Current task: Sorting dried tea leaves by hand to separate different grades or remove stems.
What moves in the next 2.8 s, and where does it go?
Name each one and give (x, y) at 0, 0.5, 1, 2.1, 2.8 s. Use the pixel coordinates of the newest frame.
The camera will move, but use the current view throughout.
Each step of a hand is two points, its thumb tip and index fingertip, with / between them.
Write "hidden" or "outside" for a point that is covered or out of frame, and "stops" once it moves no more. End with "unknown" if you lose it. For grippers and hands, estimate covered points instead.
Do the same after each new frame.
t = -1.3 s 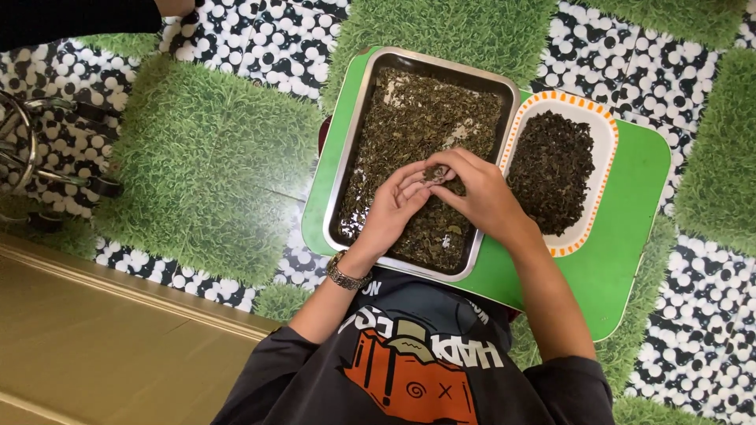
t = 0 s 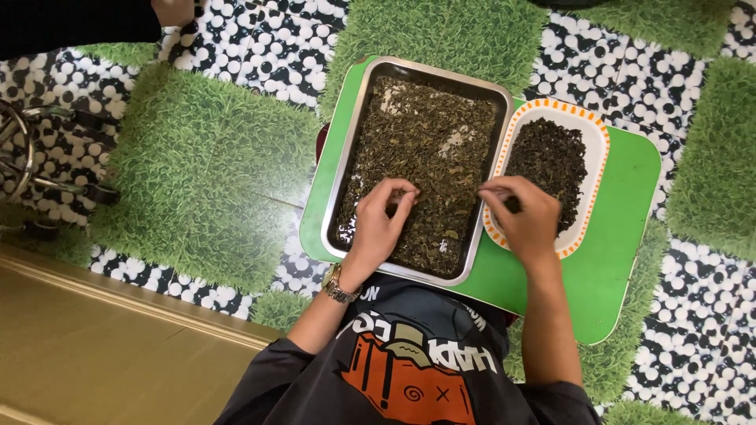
pinch of dried tea leaves: (483, 190) (559, 191) hidden hidden hidden
left hand: (410, 193)/(414, 186) (413, 205)/(414, 194) (400, 208)/(422, 188) (447, 151)/(453, 149) (460, 236)/(477, 231)
right hand: (480, 192)/(484, 187) (559, 194)/(563, 188) (477, 157)/(481, 155) (474, 164)/(473, 161) outside/(721, 143)

